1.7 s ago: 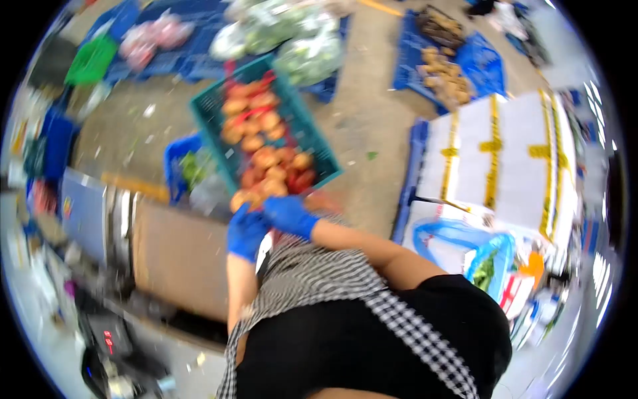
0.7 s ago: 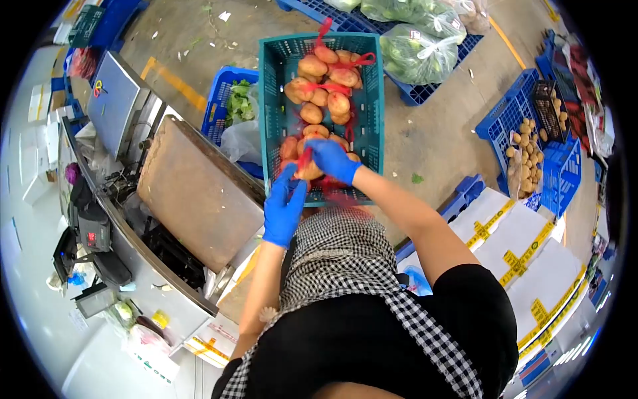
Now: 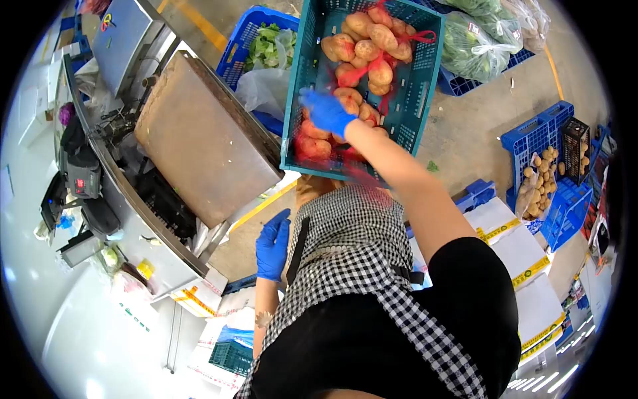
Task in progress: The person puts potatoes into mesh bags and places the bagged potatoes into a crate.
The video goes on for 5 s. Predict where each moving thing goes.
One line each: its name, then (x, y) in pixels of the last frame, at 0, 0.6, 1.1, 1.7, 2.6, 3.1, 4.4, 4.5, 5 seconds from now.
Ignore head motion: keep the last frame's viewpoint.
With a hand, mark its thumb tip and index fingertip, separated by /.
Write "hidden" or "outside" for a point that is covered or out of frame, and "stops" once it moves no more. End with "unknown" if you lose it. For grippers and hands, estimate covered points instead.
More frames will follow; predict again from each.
red mesh bag of potatoes: (314, 140) (307, 160) (173, 266) (166, 225) (196, 196) (242, 210) (314, 204) (311, 206) (345, 103)
left hand: (285, 225)/(285, 214) (294, 223)/(294, 216) (258, 247)/(261, 237) (220, 250)/(222, 245) (205, 201)/(206, 194) (215, 210)/(226, 209) (276, 269)/(279, 277) (295, 275)/(294, 279) (283, 229)/(279, 206)
right hand: (313, 108)/(307, 98) (287, 191)/(290, 200) (163, 277)/(171, 276) (182, 239)/(188, 236) (176, 201)/(179, 206) (245, 218)/(250, 213) (288, 232)/(284, 222) (302, 231)/(301, 226) (348, 81)/(350, 89)

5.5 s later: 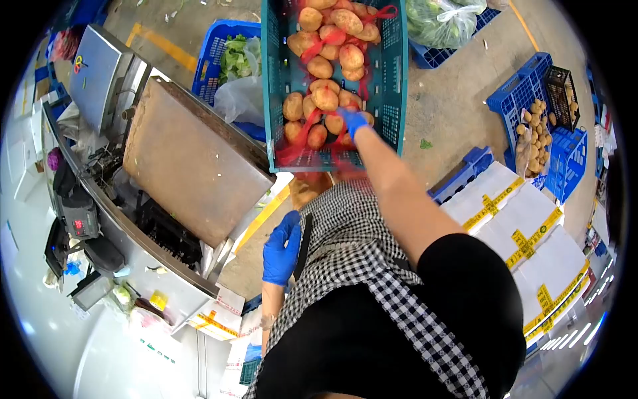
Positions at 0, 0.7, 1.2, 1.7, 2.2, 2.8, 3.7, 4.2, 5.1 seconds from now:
red mesh bag of potatoes: (324, 96) (324, 96) (316, 103) (265, 182) (166, 308) (181, 233) (195, 206) (222, 229) (184, 254)
left hand: (296, 230)/(294, 217) (283, 251)/(277, 236) (280, 252)/(274, 238) (264, 253)/(254, 237) (214, 272)/(207, 260) (210, 273)/(206, 262) (225, 193)/(221, 188) (210, 256)/(213, 251) (142, 254)/(160, 242)
right hand: (341, 104)/(348, 107) (333, 108)/(343, 113) (340, 134)/(327, 138) (280, 177)/(283, 189) (156, 307)/(168, 308) (223, 246)/(227, 242) (222, 233)/(221, 225) (199, 202)/(205, 199) (195, 286)/(196, 281)

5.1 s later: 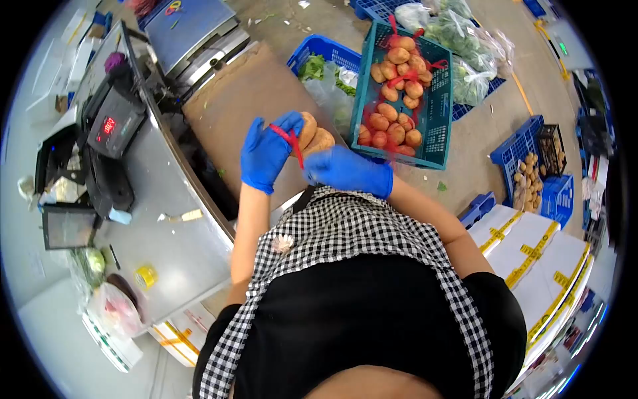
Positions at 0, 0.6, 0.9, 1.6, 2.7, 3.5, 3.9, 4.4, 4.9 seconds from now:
red mesh bag of potatoes: (312, 138) (343, 125) (365, 132) (396, 126) (377, 76) stops
red mesh bag of potatoes: (410, 144) (410, 144) (410, 144) (410, 144) (410, 144) (417, 135) (437, 116) (302, 121) (247, 130)
left hand: (258, 119)/(293, 114) (348, 114)/(364, 119) (381, 114)/(389, 117) (427, 84)/(429, 111) (395, 160)/(393, 156) (404, 155)/(398, 152) (407, 157)/(402, 157) (304, 120)/(316, 119) (233, 144)/(238, 145)
right hand: (317, 171)/(313, 172) (352, 135)/(352, 129) (387, 127)/(386, 126) (406, 129)/(402, 117) (392, 49)/(389, 55) (414, 150)/(415, 157) (447, 126)/(442, 132) (367, 169)/(361, 173) (382, 167)/(374, 170)

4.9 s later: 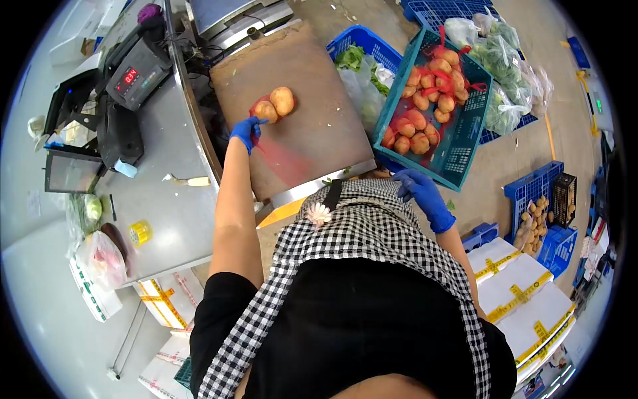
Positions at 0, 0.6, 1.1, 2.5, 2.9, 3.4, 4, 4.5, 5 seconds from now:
red mesh bag of potatoes: (274, 106) (278, 106) (275, 111) (331, 149) (325, 149) (323, 149) (329, 149) (337, 183) (447, 119)
left hand: (256, 117)/(262, 120) (271, 169)/(284, 168) (311, 172)/(309, 161) (324, 132)/(334, 135) (310, 132)/(326, 137) (331, 143)/(346, 144) (320, 146)/(334, 154) (324, 116)/(325, 144) (465, 129)/(466, 124)
right hand: (404, 177)/(395, 178) (279, 156)/(292, 150) (277, 149)/(278, 156) (353, 156)/(350, 165) (347, 180)/(347, 186) (332, 152)/(333, 150) (351, 155)/(353, 153) (336, 172)/(330, 170) (441, 126)/(441, 121)

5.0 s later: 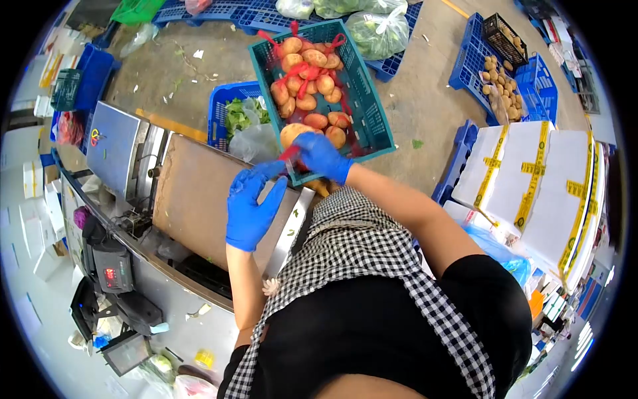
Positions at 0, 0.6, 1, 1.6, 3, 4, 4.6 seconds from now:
red mesh bag of potatoes: (298, 137) (316, 49) (341, 82) stops
red mesh bag of potatoes: (337, 130) (337, 130) (334, 130) (342, 124) (220, 235) (277, 217) (241, 212)
left hand: (273, 181)/(275, 171) (312, 173)/(311, 168) (321, 175)/(319, 169) (330, 181)/(325, 175) (255, 219)/(253, 212) (255, 227)/(263, 228) (229, 217)/(246, 211)
right hand: (295, 151)/(293, 146) (319, 38)/(322, 39) (339, 102)/(345, 99) (340, 129)/(340, 133) (235, 218)/(233, 213) (268, 209)/(272, 206) (248, 233)/(247, 224)

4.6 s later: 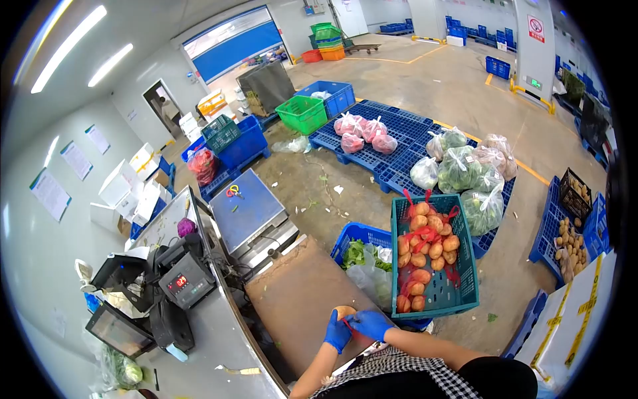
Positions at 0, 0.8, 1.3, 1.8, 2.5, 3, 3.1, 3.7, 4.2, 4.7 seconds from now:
red mesh bag of potatoes: (345, 316) (351, 331) (396, 302) (444, 283) stops
red mesh bag of potatoes: (410, 303) (410, 303) (410, 303) (410, 303) (413, 300) (411, 274) (393, 279) (317, 320) (314, 320) (325, 316)
left hand: (338, 312)/(354, 315) (324, 323)/(331, 335) (385, 283)/(392, 299) (421, 275)/(421, 275) (415, 311)/(415, 310) (396, 329)/(397, 330) (389, 335)/(388, 336) (342, 356)/(340, 359) (343, 342)/(342, 341) (309, 313)/(304, 312)
right hand: (353, 327)/(354, 322) (344, 341)/(341, 340) (381, 314)/(378, 309) (438, 278)/(440, 278) (414, 306)/(417, 309) (398, 296)/(400, 296) (376, 299)/(377, 303) (322, 311)/(328, 314) (338, 314)/(337, 310) (334, 322)/(326, 305)

